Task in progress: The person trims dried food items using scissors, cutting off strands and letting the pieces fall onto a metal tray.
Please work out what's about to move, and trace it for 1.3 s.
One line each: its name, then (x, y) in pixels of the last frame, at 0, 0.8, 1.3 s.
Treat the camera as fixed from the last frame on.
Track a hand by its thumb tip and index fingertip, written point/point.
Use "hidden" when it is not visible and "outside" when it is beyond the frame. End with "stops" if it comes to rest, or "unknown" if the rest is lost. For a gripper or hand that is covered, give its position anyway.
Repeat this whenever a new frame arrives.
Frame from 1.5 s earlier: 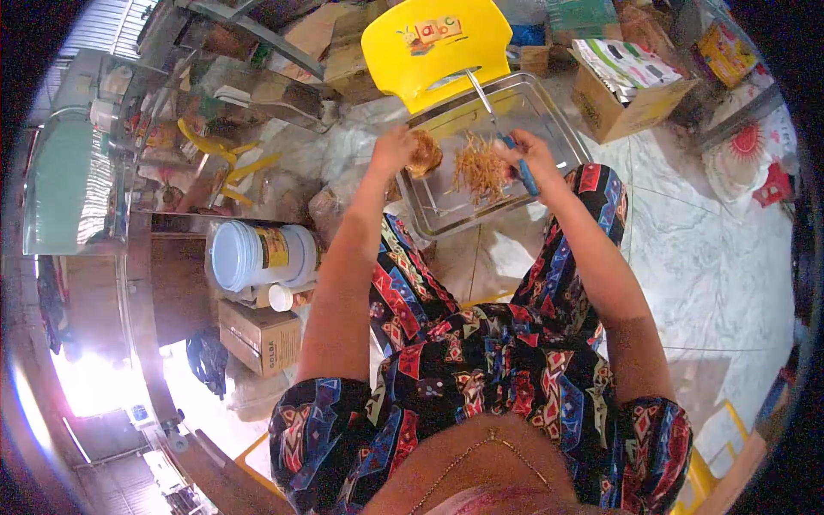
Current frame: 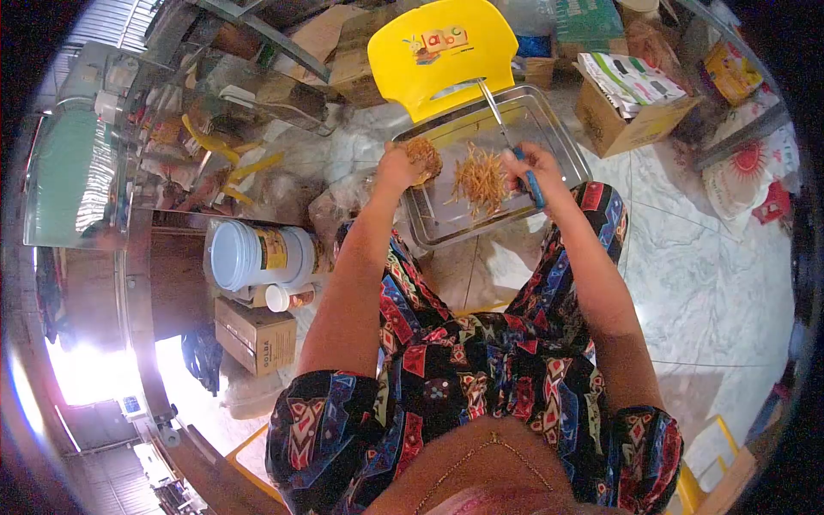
left hand: (421, 163)/(404, 152) (419, 164)/(405, 150) (411, 150)/(406, 139)

